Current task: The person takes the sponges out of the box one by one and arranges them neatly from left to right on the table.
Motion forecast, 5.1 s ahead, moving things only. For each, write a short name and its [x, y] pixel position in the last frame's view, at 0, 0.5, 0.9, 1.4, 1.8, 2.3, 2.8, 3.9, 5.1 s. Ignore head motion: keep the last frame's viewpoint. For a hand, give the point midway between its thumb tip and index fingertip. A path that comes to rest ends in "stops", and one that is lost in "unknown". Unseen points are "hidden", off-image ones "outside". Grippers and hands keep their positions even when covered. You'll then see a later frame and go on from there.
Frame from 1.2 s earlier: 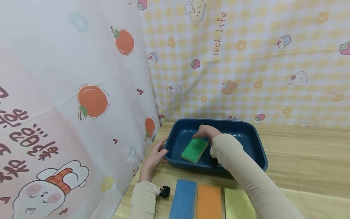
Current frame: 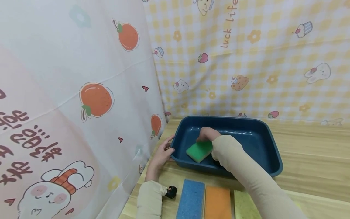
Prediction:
green sponge: [200, 150] [205, 150] [215, 149] [232, 147] [248, 151] [278, 167] [314, 193] outside hidden
right hand: [198, 140] [200, 140] [208, 137] [222, 134] [234, 138] [254, 151] [283, 172] [309, 209] unknown

